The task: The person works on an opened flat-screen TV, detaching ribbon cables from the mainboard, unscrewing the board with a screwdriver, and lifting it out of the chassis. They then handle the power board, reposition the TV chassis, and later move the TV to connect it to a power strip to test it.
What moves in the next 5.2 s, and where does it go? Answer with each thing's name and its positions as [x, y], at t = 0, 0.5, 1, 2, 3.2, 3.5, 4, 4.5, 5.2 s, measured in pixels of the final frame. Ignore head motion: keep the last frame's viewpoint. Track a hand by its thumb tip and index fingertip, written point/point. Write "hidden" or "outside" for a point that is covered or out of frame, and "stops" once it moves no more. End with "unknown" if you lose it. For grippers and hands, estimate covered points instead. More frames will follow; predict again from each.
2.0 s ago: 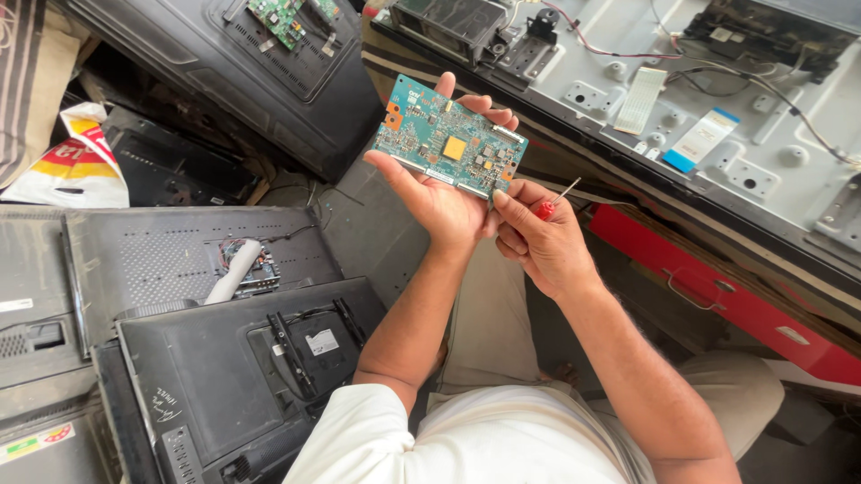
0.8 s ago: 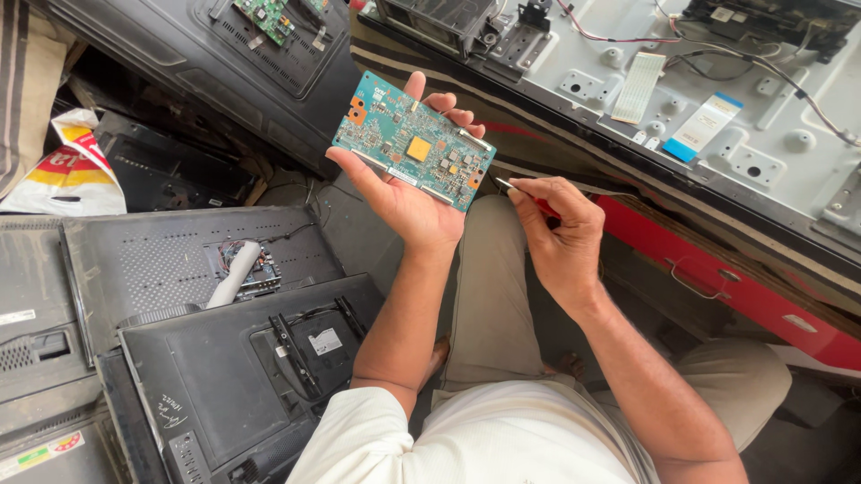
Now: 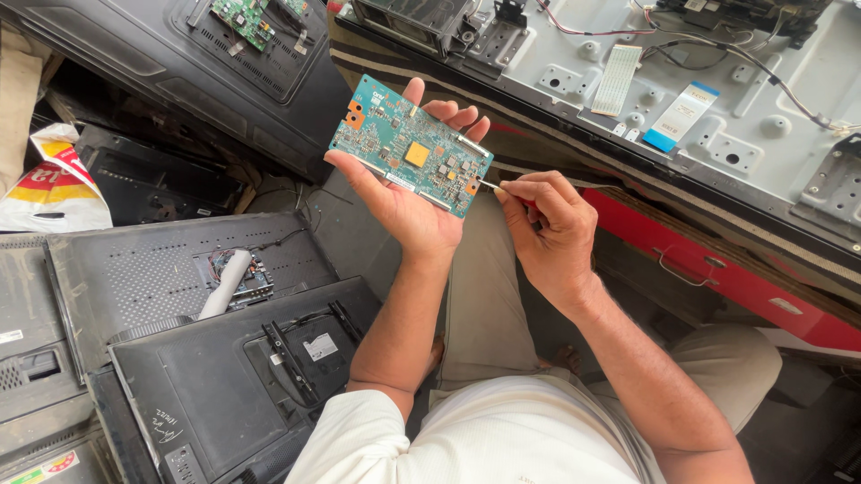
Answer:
small teal circuit board: [410, 147] [412, 151] [418, 150] [427, 140] [433, 147] [437, 147] [450, 147] [469, 174] [456, 209]
small red screwdriver: [527, 206] [526, 216] [532, 212] [533, 210] [544, 212] [541, 218] [612, 220] [834, 136] [797, 78]
dark grey rounded module: [737, 13] [737, 13] [737, 13] [737, 13] [737, 13] [737, 13] [737, 13] [737, 13] outside
left hand: [327, 161]/[414, 84] [329, 165]/[416, 88] [336, 164]/[421, 86] [344, 153]/[435, 72] [351, 156]/[443, 82] [357, 153]/[449, 80] [373, 146]/[461, 86] [408, 151]/[480, 124] [415, 181]/[471, 166]
right hand: [502, 194]/[506, 187] [499, 205]/[505, 199] [509, 201]/[511, 199] [504, 198]/[508, 198] [514, 199]/[521, 198] [519, 207]/[526, 207] [590, 209]/[597, 201] [813, 129]/[814, 118] outside

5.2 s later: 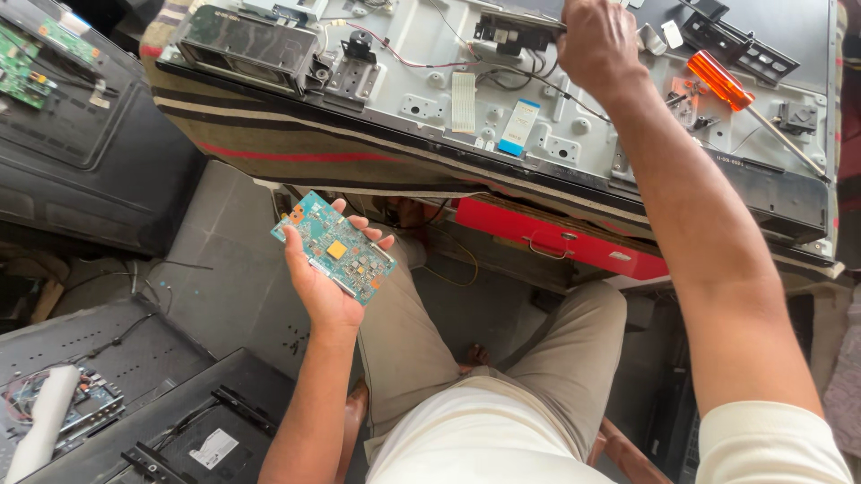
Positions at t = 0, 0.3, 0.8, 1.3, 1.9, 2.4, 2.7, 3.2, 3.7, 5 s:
small teal circuit board: [334, 247] [346, 244] [378, 239] [372, 242] [361, 245] [375, 164] [422, 117] [533, 99] [539, 112] [522, 159]
small red screwdriver: [566, 95] [554, 81] hidden hidden [593, 123] [608, 120] [593, 121] [581, 143] [568, 151] [557, 190]
dark grey rounded module: [518, 27] [522, 37] [534, 28] [500, 96] [504, 104] stops
left hand: [282, 229]/[338, 203] [300, 224]/[352, 201] [347, 211]/[392, 194] [348, 213]/[386, 199] [324, 210]/[374, 208] [321, 115]/[386, 115] [375, 61]/[436, 70] [502, 34]/[545, 50] [524, 52]/[524, 59] [494, 155]/[498, 135]
right hand: [566, 36]/[573, 29] [558, 75]/[571, 57] [573, 68]/[583, 57] [541, 122]/[546, 100] [595, 133]/[594, 124] [606, 123]/[612, 116] [582, 123]/[584, 123] [577, 111]/[572, 109] [563, 126]/[556, 122] [543, 168]/[540, 168]

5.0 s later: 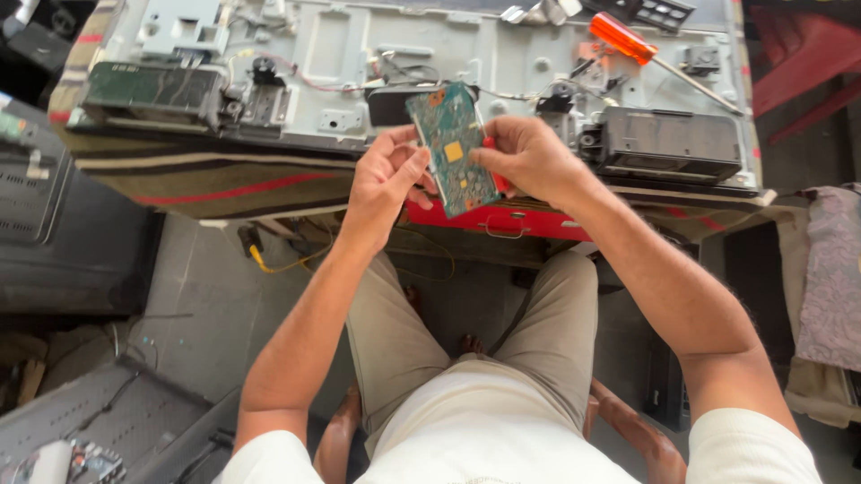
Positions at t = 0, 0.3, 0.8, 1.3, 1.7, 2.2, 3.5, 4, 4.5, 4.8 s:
small teal circuit board: [453, 149] [421, 195] [476, 179] [562, 126] [548, 110] [491, 32] outside [557, 12] [602, 18] [591, 31]
small red screwdriver: [495, 172] [462, 201] [516, 192] [595, 151] [580, 134] [532, 47] outside [590, 40] [630, 51] [619, 60]
large green mainboard on metal tray: hidden hidden hidden outside outside outside outside [414, 15] [452, 20] [449, 29]
left hand: [423, 151]/[426, 131] [399, 200]/[398, 180] [427, 178]/[430, 160] outside outside outside unknown
right hand: [477, 154]/[475, 154] [442, 191]/[439, 188] [491, 170]/[488, 170] [586, 116]/[575, 118] [574, 102]/[566, 101] [519, 38]/[512, 28] outside outside/[568, 15] [624, 2]/[607, 23] [612, 14]/[596, 34]

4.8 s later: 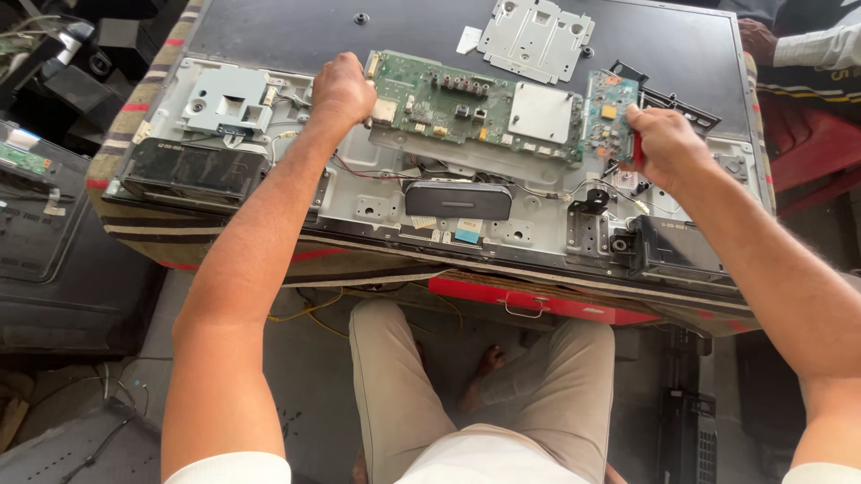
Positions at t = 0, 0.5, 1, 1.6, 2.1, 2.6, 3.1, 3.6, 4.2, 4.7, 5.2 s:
small teal circuit board: [611, 117] [579, 136] [507, 128] [370, 153] [400, 123] [395, 130] stops
small red screwdriver: [638, 145] [616, 159] [549, 155] [462, 146] [478, 147] [488, 173] [490, 169] [617, 159] [629, 173] stops
large green mainboard on metal tray: [478, 108] [460, 130] stops
square silver metal plate: [535, 38] [535, 38] [535, 38] [535, 38] [535, 38] [535, 38] [535, 38] [535, 38] [533, 37] [534, 45] [524, 52]
left hand: [374, 86]/[358, 77] [353, 116]/[343, 90] [422, 102]/[416, 101] [361, 134]/[366, 121] [397, 101]/[385, 80] [384, 129]/[369, 114] [379, 146]/[370, 133] [330, 132]/[327, 127] [323, 143]/[322, 139] [318, 152]/[316, 144] [317, 151]/[315, 143]
right hand: [632, 104]/[616, 120] [600, 123]/[591, 141] [530, 111]/[514, 127] [454, 144]/[459, 135] [474, 152]/[474, 134] [482, 176]/[474, 150] [494, 178]/[484, 147] [605, 148]/[608, 138] [564, 22]/outside [556, 30]/[569, 12] [552, 18]/[543, 19]

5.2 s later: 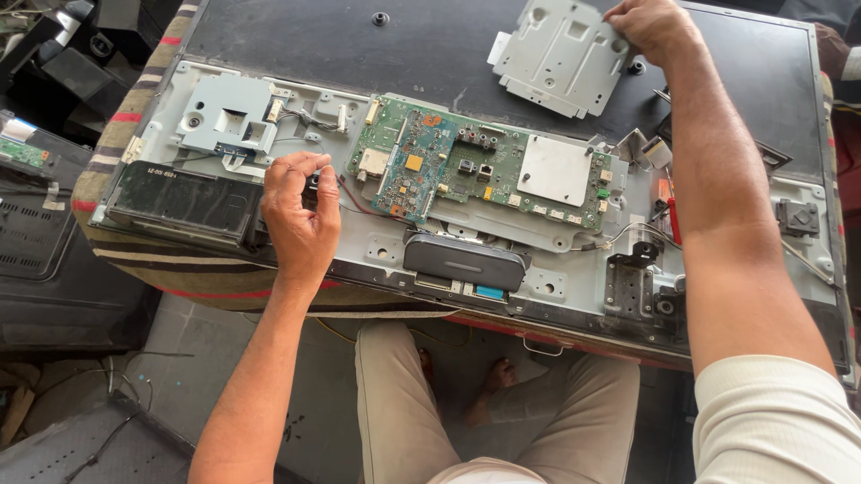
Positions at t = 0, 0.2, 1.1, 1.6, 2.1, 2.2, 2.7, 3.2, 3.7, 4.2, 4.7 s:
square silver metal plate: [562, 56] [536, 56] [542, 105] [520, 56] [504, 71] stops
long black plastic bracket: [771, 156] [771, 156] [771, 156] [771, 156] [771, 156] [771, 156] [738, 152] [696, 250] [603, 277] [643, 223] [630, 223]
left hand: [328, 170]/[326, 162] [327, 168]/[325, 159] [338, 154]/[335, 150] [331, 159]/[330, 153] [326, 154]/[325, 153] [324, 154]/[325, 154] [325, 143]/[325, 143] [326, 141]/[325, 139] [328, 132]/[328, 135] [334, 128]/[332, 127] [342, 127]/[339, 126]
right hand: [595, 15]/[585, 17] [561, 12]/[552, 17] [580, 48]/[569, 50] [565, 7]/[564, 17] [637, 78]/[647, 57] [670, 101]/[681, 60] [684, 112]/[675, 74] [627, 170]/[617, 128] [585, 219]/[563, 186] [661, 191]/[645, 163] [670, 173]/[661, 156]

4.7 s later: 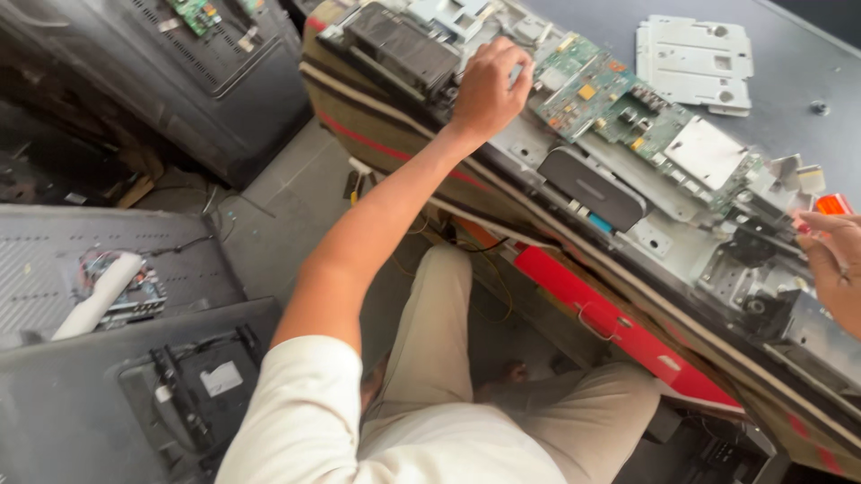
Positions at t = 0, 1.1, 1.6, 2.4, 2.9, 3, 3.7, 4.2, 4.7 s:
left hand: [534, 60]/[531, 58] [503, 144]/[502, 128] [462, 104]/[455, 117] [224, 285]/[229, 290] [159, 77]/[165, 87] [208, 18]/[211, 28] outside outside outside
right hand: [804, 239]/[803, 219] [642, 233]/[631, 220] [576, 193]/[566, 192] [446, 150]/[441, 160] [393, 133]/[388, 146] [410, 148]/[403, 160] [423, 174]/[425, 188] [393, 155]/[382, 156] [346, 114]/[339, 116]

